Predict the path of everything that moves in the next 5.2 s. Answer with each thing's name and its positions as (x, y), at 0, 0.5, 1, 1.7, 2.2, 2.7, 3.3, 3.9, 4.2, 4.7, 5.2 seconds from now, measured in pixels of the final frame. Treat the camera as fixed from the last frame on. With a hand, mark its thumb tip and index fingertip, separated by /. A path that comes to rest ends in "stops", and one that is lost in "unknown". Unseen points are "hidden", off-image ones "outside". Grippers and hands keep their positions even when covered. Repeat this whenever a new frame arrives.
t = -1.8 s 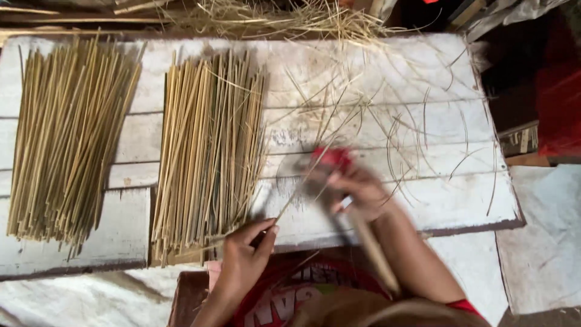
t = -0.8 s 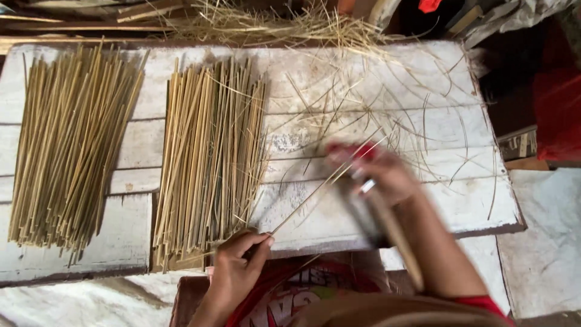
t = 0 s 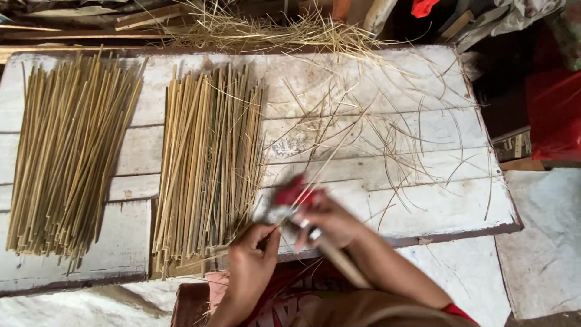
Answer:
wooden-handled knife: (329, 250) (327, 244) (329, 244) (383, 212) (376, 219) (358, 236) (362, 235) (352, 246) (366, 236) (381, 230) (380, 229)
thin bamboo stick: (307, 189) (300, 195) (302, 195) (313, 193) (312, 192) (296, 219) (298, 221) (297, 218) (295, 224) (213, 98) (233, 175)
left hand: (275, 231)/(277, 229) (280, 224)/(280, 227) (277, 219)/(278, 221) (264, 233)/(262, 233) (264, 226)/(265, 231) (288, 228)/(292, 221) (295, 228)/(296, 230) (292, 225)/(293, 223) (297, 229)/(297, 226) (220, 116)/(238, 111) (213, 183)/(227, 170)
right hand: (299, 218)/(296, 218) (292, 218)/(287, 218) (300, 210)/(290, 204) (348, 160)/(341, 148) (344, 172)/(331, 154) (329, 194)/(327, 193) (333, 194)/(318, 176) (324, 205)/(321, 196) (340, 195)/(332, 187) (364, 181)/(357, 168) (383, 160)/(340, 163)

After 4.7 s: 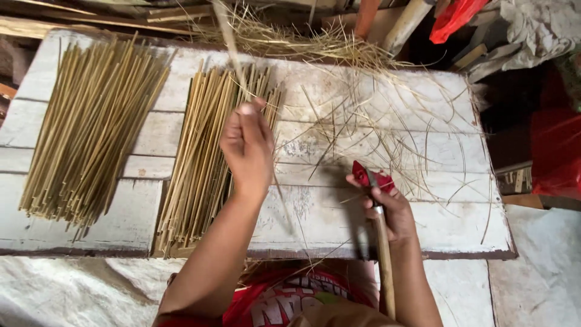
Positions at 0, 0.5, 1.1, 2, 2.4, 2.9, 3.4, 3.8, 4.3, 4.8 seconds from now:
wooden-handled knife: (382, 238) (382, 237) (379, 233) (401, 213) (391, 214) (405, 208) (383, 212) (342, 251) (376, 236) (332, 254)
thin bamboo stick: (245, 91) (254, 164) (310, 191) (317, 201) (309, 205) (304, 207) (307, 211) (303, 208) (304, 213) (308, 211)
left hand: (249, 108)/(266, 105) (234, 168)/(248, 158) (288, 224)/(284, 191) (284, 234)/(287, 235) (277, 235)/(282, 236) (280, 238)/(288, 225) (292, 232)/(298, 223) (289, 226)/(297, 218) (287, 234)/(296, 234) (286, 240)/(294, 230)
right hand: (371, 190)/(365, 177) (391, 171)/(349, 170) (363, 179)/(352, 174) (387, 153)/(381, 133) (370, 161)/(367, 159) (394, 149)/(379, 125) (363, 159)/(351, 148) (315, 217)/(310, 216) (359, 177)/(366, 165) (304, 226)/(301, 234)

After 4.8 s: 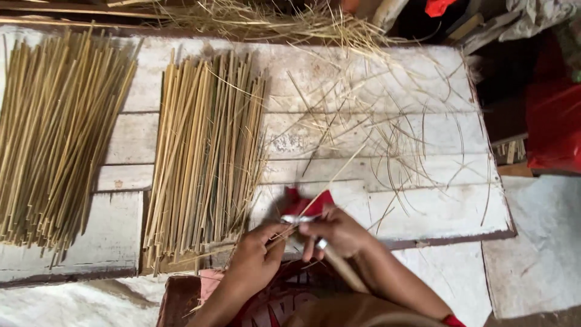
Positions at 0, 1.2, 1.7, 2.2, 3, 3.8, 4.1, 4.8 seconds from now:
wooden-handled knife: (332, 256) (349, 254) (382, 236) (388, 238) (400, 241) (421, 207) (326, 251) (341, 246)
thin bamboo stick: (304, 211) (288, 229) (273, 128) (292, 158) (364, 182) (317, 203) (298, 205) (293, 208)
left hand: (283, 244)/(290, 231) (297, 227)/(301, 220) (270, 126)/(281, 121) (289, 158)/(291, 161) (166, 173)/(204, 176) (271, 245)/(274, 242) (285, 218)/(287, 210) (277, 223)/(276, 220)
right hand: (301, 229)/(298, 237) (318, 220)/(312, 220) (408, 162)/(353, 161) (390, 180)/(359, 166) (393, 186)/(385, 178) (419, 140)/(407, 126) (293, 218)/(289, 220) (308, 209)/(303, 202)

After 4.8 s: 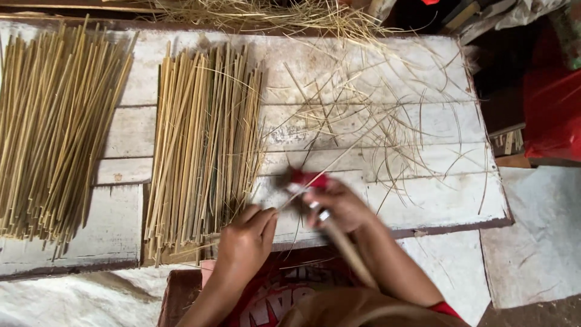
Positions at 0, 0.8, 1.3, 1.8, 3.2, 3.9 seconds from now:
wooden-handled knife: (338, 236) (346, 236) (345, 218) (255, 129) (342, 221) (324, 242)
thin bamboo stick: (290, 200) (280, 212) (248, 221) (57, 163) hidden hidden
left hand: (275, 215)/(273, 212) (279, 218)/(281, 214) (261, 213)/(264, 212) (94, 203)/(96, 205) (266, 223)/(268, 216) (277, 223)/(282, 215)
right hand: (305, 200)/(300, 194) (313, 195)/(304, 175) (315, 174)/(304, 159) (179, 53)/(186, 43) (314, 175)/(302, 156) (290, 213)/(286, 222)

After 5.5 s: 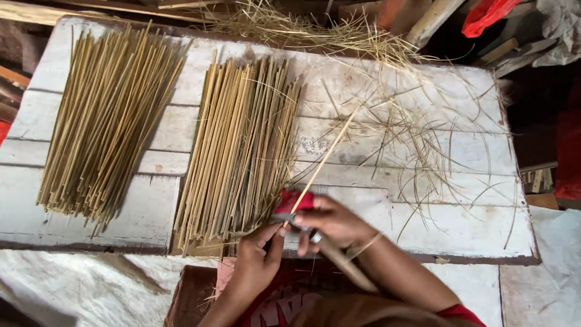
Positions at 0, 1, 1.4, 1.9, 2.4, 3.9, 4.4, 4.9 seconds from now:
wooden-handled knife: (330, 250) (344, 244) (413, 183) (406, 195) (407, 192) (388, 197) (380, 207) (375, 215)
thin bamboo stick: (314, 176) (311, 178) (314, 185) (313, 189) (317, 187) (313, 187) (313, 191) (312, 192)
left hand: (283, 233)/(292, 225) (276, 234)/(284, 225) (271, 243)/(278, 233) (268, 244)/(274, 233) (277, 244)/(281, 238) (265, 238)/(265, 241) (264, 237)/(263, 241) (265, 234)/(264, 235)
right hand: (295, 219)/(282, 213) (325, 193)/(321, 194) (387, 132)/(383, 118) (374, 140)/(364, 127) (382, 136)/(369, 126) (360, 149)/(352, 138) (347, 161)/(336, 148) (339, 170)/(330, 161)

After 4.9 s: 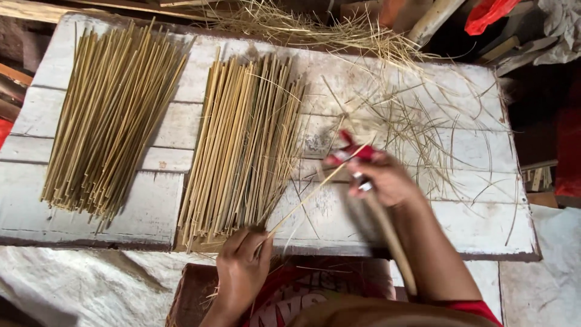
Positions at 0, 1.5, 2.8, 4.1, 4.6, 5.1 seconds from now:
wooden-handled knife: (379, 212) (376, 229) (381, 225) (360, 245) (350, 246) (352, 248)
thin bamboo stick: (316, 190) (302, 218) (314, 187) (310, 200) (308, 198) (306, 202)
left hand: (269, 232)/(267, 232) (298, 226)/(303, 225) (272, 231)/(266, 207) (288, 230)/(294, 231) (290, 234)/(296, 218) (288, 237)/(296, 225)
right hand: (343, 167)/(333, 159) (353, 181)/(340, 170) (359, 172)/(347, 163) (349, 170)/(332, 174) (326, 190)/(315, 178) (323, 202)/(308, 187)

